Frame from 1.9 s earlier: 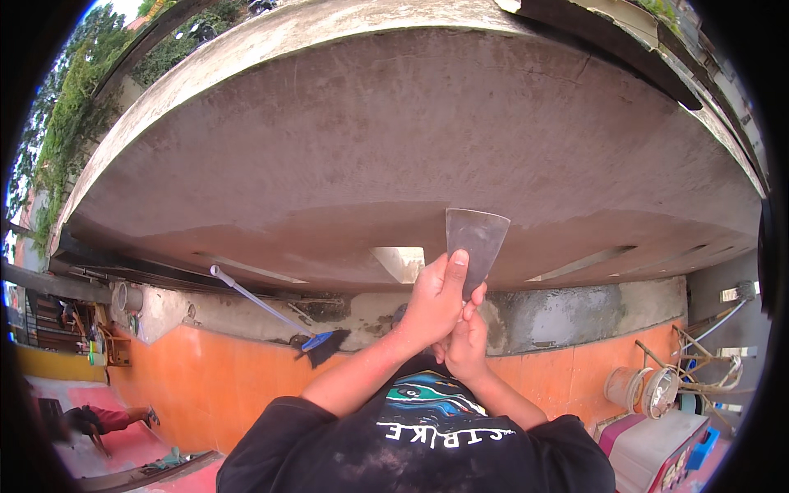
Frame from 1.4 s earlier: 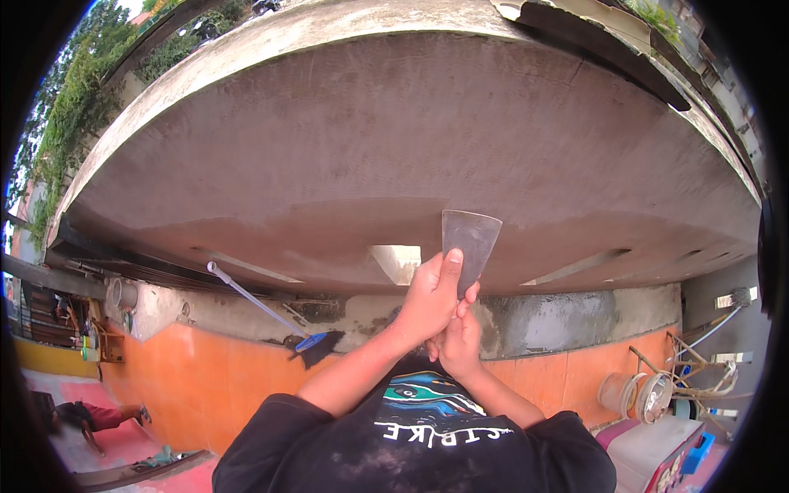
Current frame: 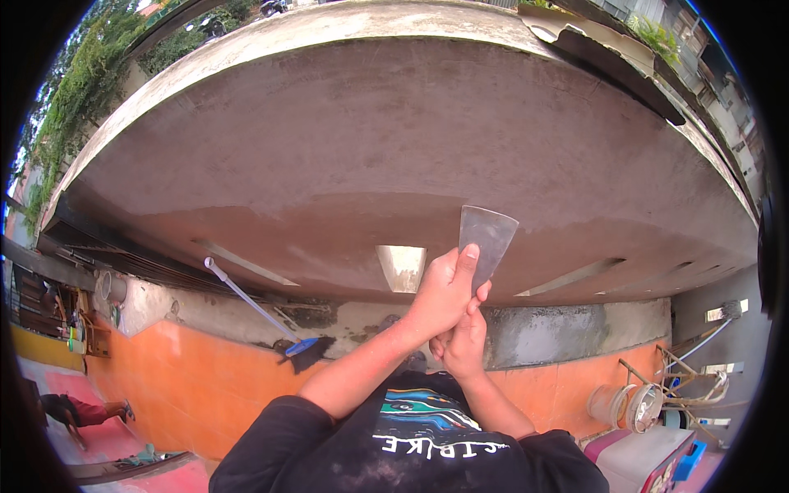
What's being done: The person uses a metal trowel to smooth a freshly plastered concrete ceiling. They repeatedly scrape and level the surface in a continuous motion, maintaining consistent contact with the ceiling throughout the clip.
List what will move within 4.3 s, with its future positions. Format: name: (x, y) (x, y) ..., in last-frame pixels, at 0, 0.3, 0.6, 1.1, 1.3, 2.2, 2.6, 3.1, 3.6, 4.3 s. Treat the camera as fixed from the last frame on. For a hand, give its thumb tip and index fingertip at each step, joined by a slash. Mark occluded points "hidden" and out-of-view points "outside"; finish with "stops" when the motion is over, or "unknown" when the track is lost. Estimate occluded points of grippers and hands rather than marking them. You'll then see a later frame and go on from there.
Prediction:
metal scraper trowel: (487, 243) (519, 196) (486, 242) (486, 241) (494, 225) (489, 240) (523, 171) (518, 188) (494, 226) (484, 239)
left hand: (476, 244)/(481, 273) (498, 205)/(507, 240) (477, 244)/(484, 274) (479, 243)/(487, 273) (483, 222)/(489, 256) (480, 235)/(490, 265) (501, 186)/(507, 226) (501, 200)/(510, 234) (485, 223)/(495, 258) (478, 231)/(489, 263)
right hand: (467, 308)/(442, 306) (490, 281)/(460, 275) (464, 309)/(444, 314) (470, 309)/(444, 307) (476, 293)/(448, 290) (476, 305)/(448, 302) (497, 266)/(461, 261) (494, 272)/(462, 272) (479, 291)/(454, 295) (471, 293)/(451, 301)

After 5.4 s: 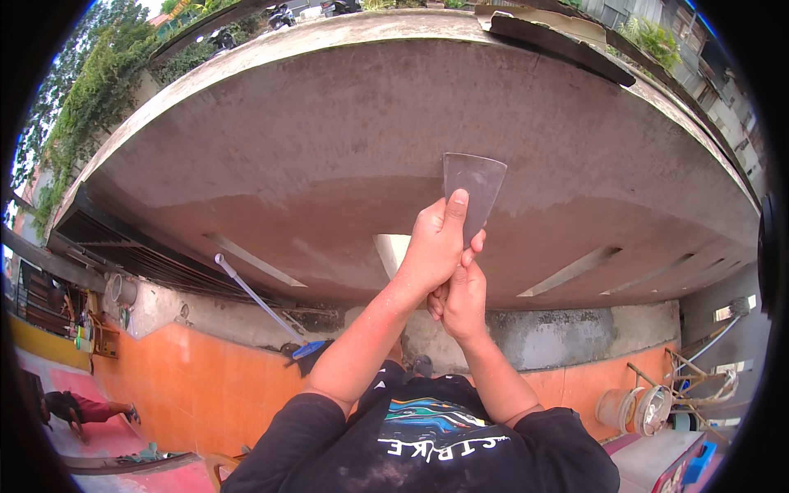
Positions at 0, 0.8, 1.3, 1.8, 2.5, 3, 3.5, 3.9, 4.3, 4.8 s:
metal scraper trowel: (475, 191) (464, 230) (481, 184) (460, 245) (458, 229) (457, 231) (464, 218) (461, 228) (472, 219) (465, 226)
left hand: (459, 200)/(474, 231) (454, 224)/(465, 256) (465, 186)/(479, 223) (451, 237)/(452, 244) (463, 230)/(475, 261) (463, 234)/(474, 267) (474, 216)/(486, 253) (473, 226)/(481, 262) (482, 217)/(492, 254) (473, 224)/(484, 260)
right hand: (460, 265)/(441, 273) (450, 286)/(434, 295) (462, 253)/(442, 261) (454, 285)/(438, 292) (439, 293)/(448, 281) (444, 297)/(446, 286) (454, 286)/(454, 273) (453, 284)/(448, 274) (467, 286)/(463, 277) (457, 288)/(455, 283)

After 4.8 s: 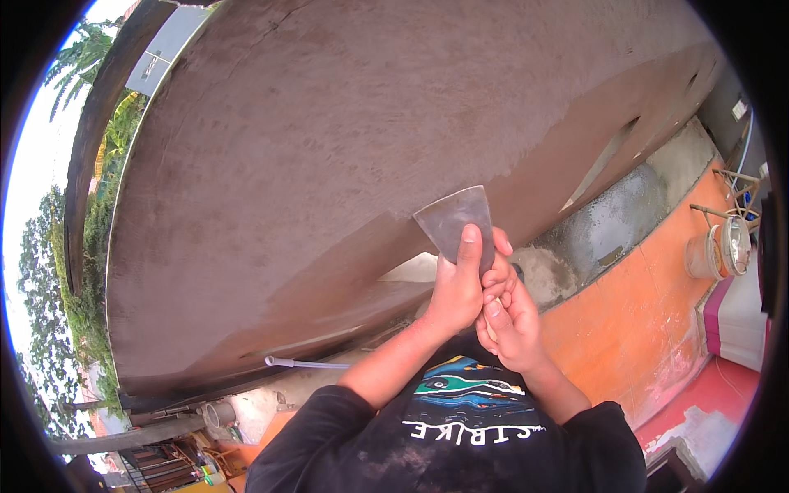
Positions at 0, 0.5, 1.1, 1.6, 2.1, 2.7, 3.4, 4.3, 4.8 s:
metal scraper trowel: (459, 223) (462, 224) (448, 194) (459, 230) (459, 178) (458, 226) (461, 225) (454, 226) (451, 226)
left hand: (464, 221)/(504, 250) (471, 224)/(510, 251) (462, 205)/(500, 243) (465, 231)/(501, 260) (468, 194)/(505, 238) (469, 216)/(499, 254) (470, 219)/(501, 256) (464, 226)/(494, 261) (463, 216)/(493, 254)
right hand: (492, 300)/(486, 291) (498, 304)/(492, 291) (486, 293)/(479, 273) (491, 308)/(487, 296) (490, 290)/(481, 266) (486, 300)/(476, 283) (489, 300)/(482, 288) (483, 304)/(476, 292) (477, 298)/(472, 287)

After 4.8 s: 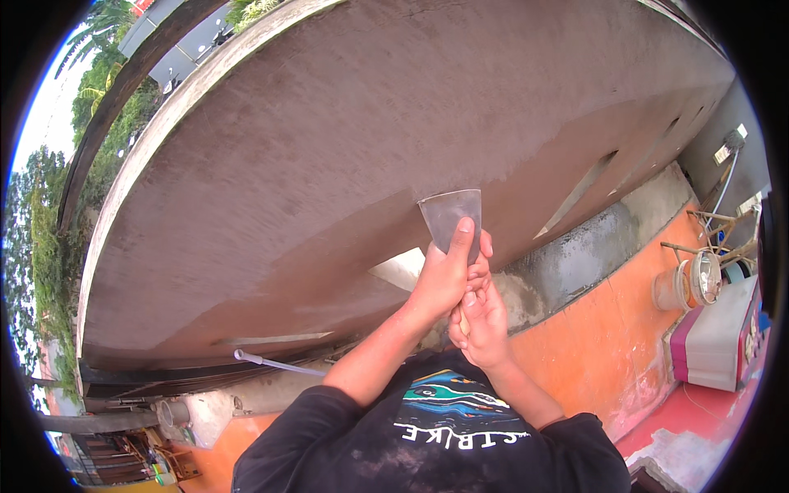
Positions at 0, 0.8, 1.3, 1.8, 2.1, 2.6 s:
metal scraper trowel: (452, 218) (450, 224) (464, 213) (458, 164) (458, 231) (466, 160)
left hand: (467, 207)/(486, 245) (463, 220)/(483, 257) (480, 204)/(500, 247) (468, 172)/(491, 219) (468, 223)/(489, 261) (477, 165)/(501, 215)
right hand: (469, 284)/(464, 277) (471, 292)/(463, 286) (484, 292)/(477, 275) (473, 267)/(469, 250) (476, 298)/(469, 287) (483, 263)/(474, 245)

